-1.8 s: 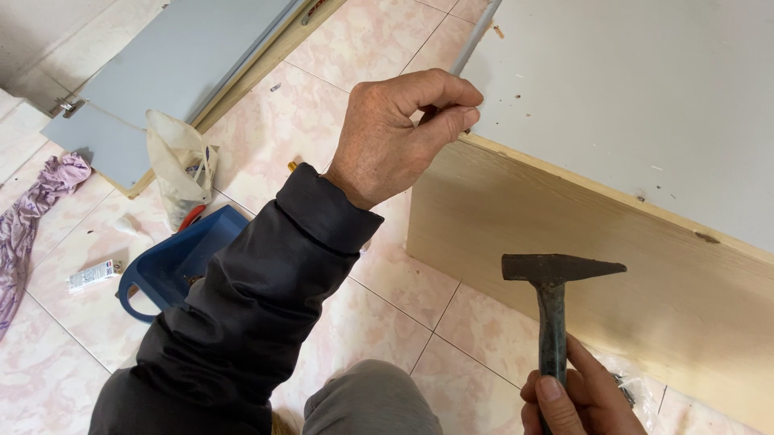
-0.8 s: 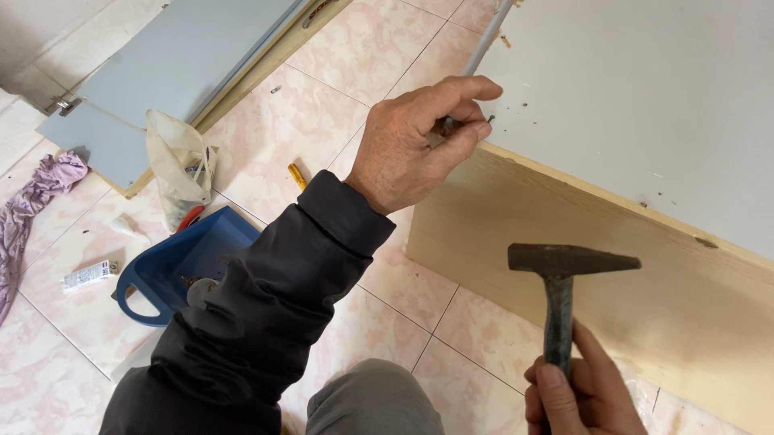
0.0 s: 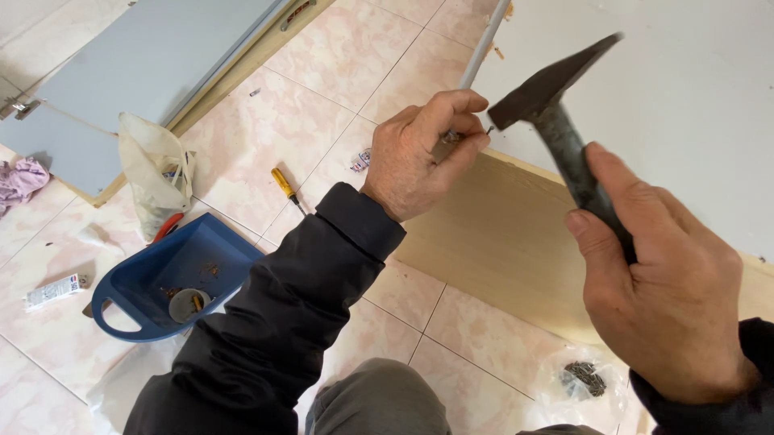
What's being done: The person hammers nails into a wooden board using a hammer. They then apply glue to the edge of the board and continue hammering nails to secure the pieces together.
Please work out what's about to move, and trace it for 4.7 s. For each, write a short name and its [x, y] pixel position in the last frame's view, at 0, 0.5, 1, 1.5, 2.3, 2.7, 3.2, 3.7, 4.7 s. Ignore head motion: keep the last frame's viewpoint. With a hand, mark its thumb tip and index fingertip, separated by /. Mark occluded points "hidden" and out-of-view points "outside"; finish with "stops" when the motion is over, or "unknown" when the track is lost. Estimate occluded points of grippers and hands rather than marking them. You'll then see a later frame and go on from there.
dark metal hammer: [568, 155] [597, 191] [604, 246] [608, 254] [589, 266] [588, 268] [580, 267] [588, 272] [730, 149]
small steel nail: [490, 129] [485, 118] [464, 14] [490, 4] [497, 3] [499, 10] [498, 2] outside [517, 82]
left hand: [477, 143]/[479, 109] [475, 129]/[486, 106] [465, 32]/[475, 4] [489, 17]/[497, 2] [487, 9]/outside [487, 10]/[501, 5] [489, 16]/outside [490, 1]/outside [443, 84]/[437, 54]
right hand: [586, 221]/[601, 156] [580, 267]/[605, 204] [573, 306]/[597, 266] [572, 309]/[590, 273] [551, 321]/[570, 282] [551, 323]/[570, 283] [543, 322]/[561, 282] [549, 325]/[567, 283] [713, 194]/[708, 147]

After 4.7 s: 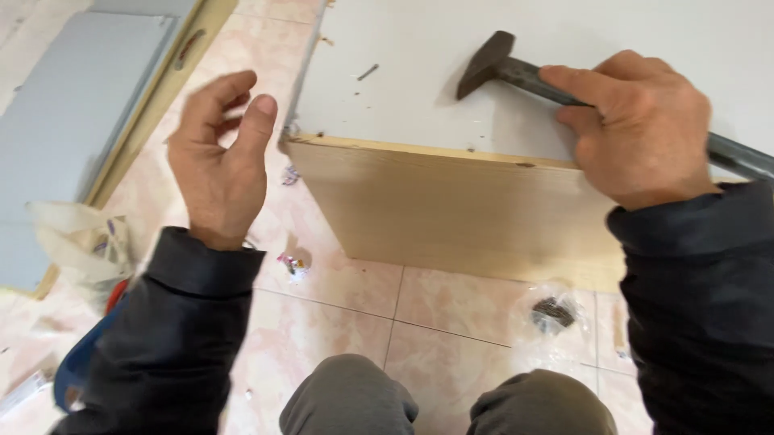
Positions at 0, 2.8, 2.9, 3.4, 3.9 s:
dark metal hammer: [542, 83] hidden hidden [510, 86] [510, 86]
small steel nail: hidden [579, 279] [577, 276] [454, 242] [379, 240]
left hand: [268, 108]/[251, 79] [283, 110]/[289, 99] [276, 115]/[281, 103] [369, 232]/[362, 201] [366, 246]/[380, 212]
right hand: [577, 117]/[554, 75] [597, 275]/[589, 266] [595, 272]/[588, 260] [469, 255]/[464, 237] [438, 251]/[429, 215]

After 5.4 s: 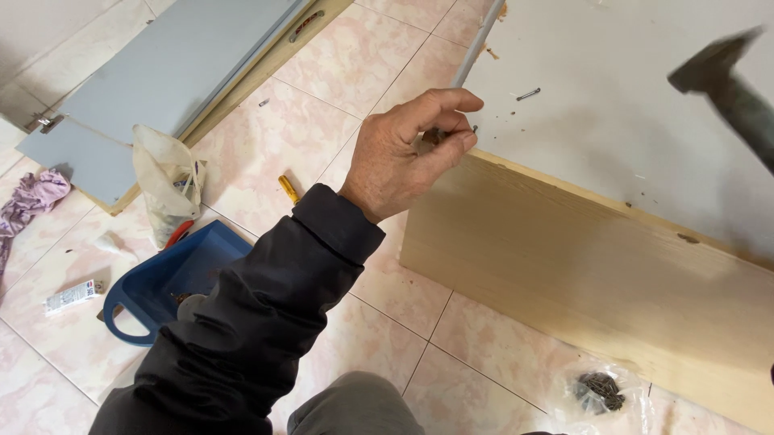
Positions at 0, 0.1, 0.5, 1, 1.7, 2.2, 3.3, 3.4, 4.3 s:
dark metal hammer: hidden [762, 111] [582, 153] [559, 152] [566, 147] [568, 138] [558, 143] [559, 129] [545, 141]
left hand: [468, 143]/[477, 110] [471, 142]/[477, 106] [470, 146]/[472, 104] [464, 147]/[470, 103] [470, 145]/[461, 88] [471, 147]/[460, 104] [466, 146]/[455, 111] [461, 145]/[454, 109] [460, 141]/[444, 103]

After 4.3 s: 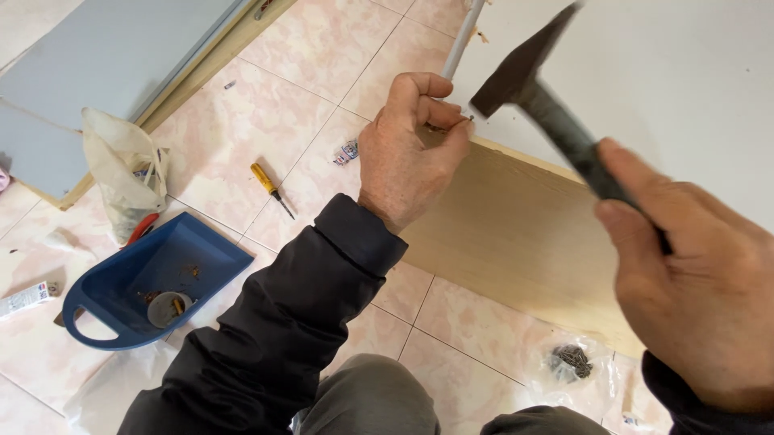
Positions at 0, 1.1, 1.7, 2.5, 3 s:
dark metal hammer: [564, 132] [582, 111] [622, 99] [574, 116] [601, 239]
left hand: [462, 132]/[446, 92] [451, 100]/[457, 90] stops
right hand: [623, 204]/[622, 147] [632, 199]/[619, 188] [649, 212]/[655, 171] [621, 204]/[627, 147] [634, 317]/[632, 262]

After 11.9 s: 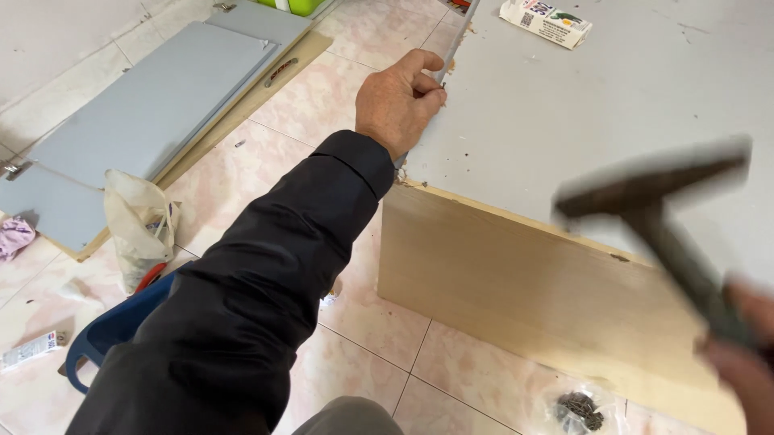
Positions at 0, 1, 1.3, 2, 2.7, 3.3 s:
dark metal hammer: [675, 260] [496, 103] [504, 97] [488, 110] [498, 101] [553, 124]
small steel nail: [443, 87] [441, 99] stops
left hand: [437, 96]/[440, 69] [433, 108]/[435, 69] [434, 109]/[435, 72] [437, 110]/[429, 68] [438, 111]/[426, 69] [426, 130]/[430, 135]
right hand: [705, 357]/[732, 288] [537, 159]/[530, 116] [542, 154]/[535, 107] [526, 172]/[518, 128] [542, 168]/[533, 117] [603, 157]/[597, 141]

